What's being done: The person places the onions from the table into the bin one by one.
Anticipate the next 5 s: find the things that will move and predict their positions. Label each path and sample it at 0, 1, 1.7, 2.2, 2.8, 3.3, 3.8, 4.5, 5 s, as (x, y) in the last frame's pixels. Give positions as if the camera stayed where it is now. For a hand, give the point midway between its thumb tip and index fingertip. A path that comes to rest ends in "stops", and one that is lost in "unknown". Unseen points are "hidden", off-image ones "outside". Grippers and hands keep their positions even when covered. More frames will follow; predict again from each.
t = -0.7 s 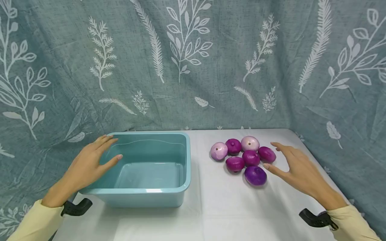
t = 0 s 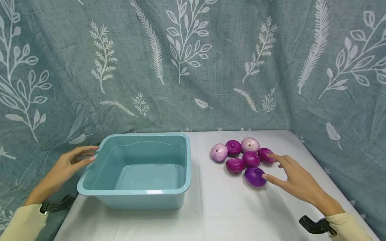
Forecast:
violet and white onion: (255, 177) (255, 177) (255, 177) (256, 176) (257, 174) (252, 169) (238, 163) (220, 156) (204, 153)
left hand: (105, 151) (103, 159) (102, 161) stops
right hand: (269, 164) (263, 172) (257, 172) (258, 172) (258, 171) (254, 166) (241, 161) (224, 154) (209, 152)

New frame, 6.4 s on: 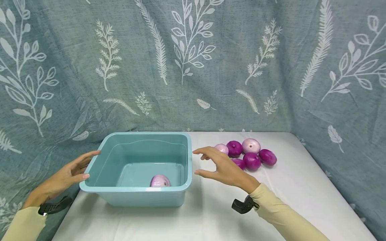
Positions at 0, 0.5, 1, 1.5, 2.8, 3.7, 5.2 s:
magenta onion: (268, 157) (268, 157) (268, 157) (268, 157) (268, 158) (276, 159) (250, 154)
right hand: (200, 162) (232, 160) (259, 157) (268, 155) (272, 155) (277, 156) (254, 152)

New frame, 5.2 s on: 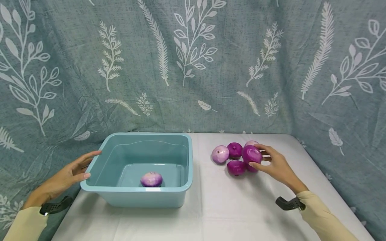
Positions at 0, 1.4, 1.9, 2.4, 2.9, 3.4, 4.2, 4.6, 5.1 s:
magenta onion: (252, 155) (211, 154) (201, 156) (189, 163) (162, 183) stops
right hand: (255, 154) (217, 153) (207, 155) (196, 161) (196, 163) (217, 160) (252, 158) (254, 159) (255, 159)

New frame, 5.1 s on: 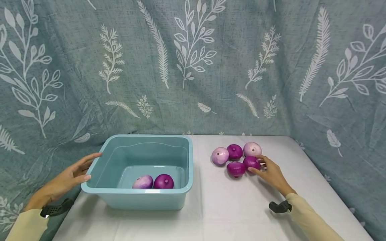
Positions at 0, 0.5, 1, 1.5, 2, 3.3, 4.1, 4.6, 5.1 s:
magenta onion: (252, 165) (252, 164) (255, 164) (257, 162) (249, 160) (219, 156) (198, 157) (187, 163) (141, 185)
right hand: (255, 160) (255, 161) (257, 161) (259, 159) (251, 157) (224, 154) (204, 156) (193, 161) (195, 162)

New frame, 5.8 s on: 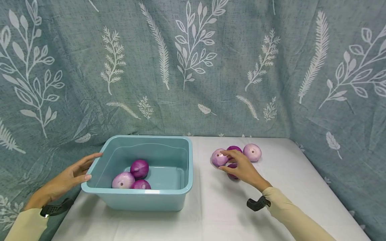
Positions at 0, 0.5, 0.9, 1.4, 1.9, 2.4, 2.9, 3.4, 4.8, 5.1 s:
magenta onion: (233, 171) (233, 171) (233, 171) (236, 171) (237, 172) (237, 170) (231, 167) (225, 163) (202, 159) (197, 159)
right hand: (224, 159) (235, 162) (237, 164) (239, 167) (239, 168) (238, 166) (234, 164) (228, 161) (206, 158) (201, 157)

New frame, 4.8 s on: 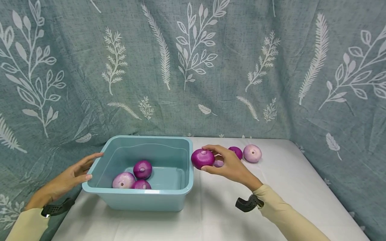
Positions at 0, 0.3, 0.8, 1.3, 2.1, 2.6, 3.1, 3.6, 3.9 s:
magenta onion: (203, 159) (197, 159) (190, 161) (181, 170) (157, 170) stops
right hand: (207, 158) (201, 157) (194, 160) (190, 165) (226, 149) (242, 149) (251, 150) (256, 148) (258, 149)

